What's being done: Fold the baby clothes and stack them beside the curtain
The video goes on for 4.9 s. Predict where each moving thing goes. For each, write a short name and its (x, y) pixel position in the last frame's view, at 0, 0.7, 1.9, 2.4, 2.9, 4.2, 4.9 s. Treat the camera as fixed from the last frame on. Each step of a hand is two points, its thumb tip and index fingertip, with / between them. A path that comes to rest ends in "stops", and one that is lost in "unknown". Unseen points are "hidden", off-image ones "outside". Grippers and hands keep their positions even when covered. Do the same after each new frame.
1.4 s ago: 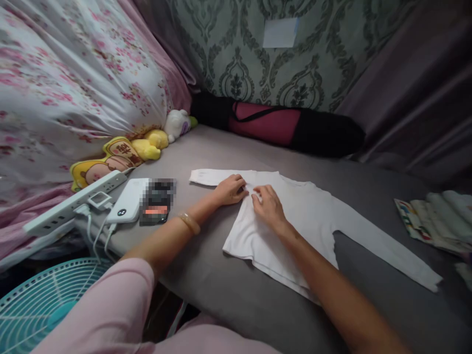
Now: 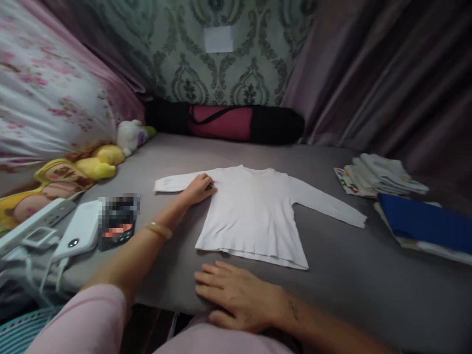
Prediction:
left hand: (216, 189)/(215, 186) (298, 202)/(297, 204) (306, 177)/(298, 187) (216, 208)/(216, 202) (203, 240)/(195, 246) (212, 224)/(206, 224) (246, 232)/(244, 213)
right hand: (211, 319)/(196, 293) (309, 273)/(295, 268) (275, 214)/(275, 198) (280, 264)/(274, 234) (307, 282)/(297, 266) (298, 242)/(295, 249) (256, 231)/(253, 211)

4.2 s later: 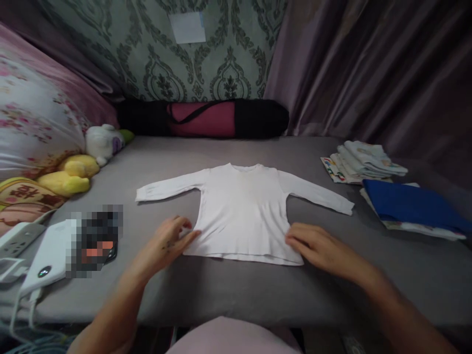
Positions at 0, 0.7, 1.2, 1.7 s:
left hand: (200, 231)/(195, 231) (237, 234)/(234, 213) (224, 261)/(228, 233) (230, 237)/(231, 238)
right hand: (288, 239)/(286, 245) (247, 232)/(243, 211) (259, 287)/(248, 253) (312, 227)/(300, 230)

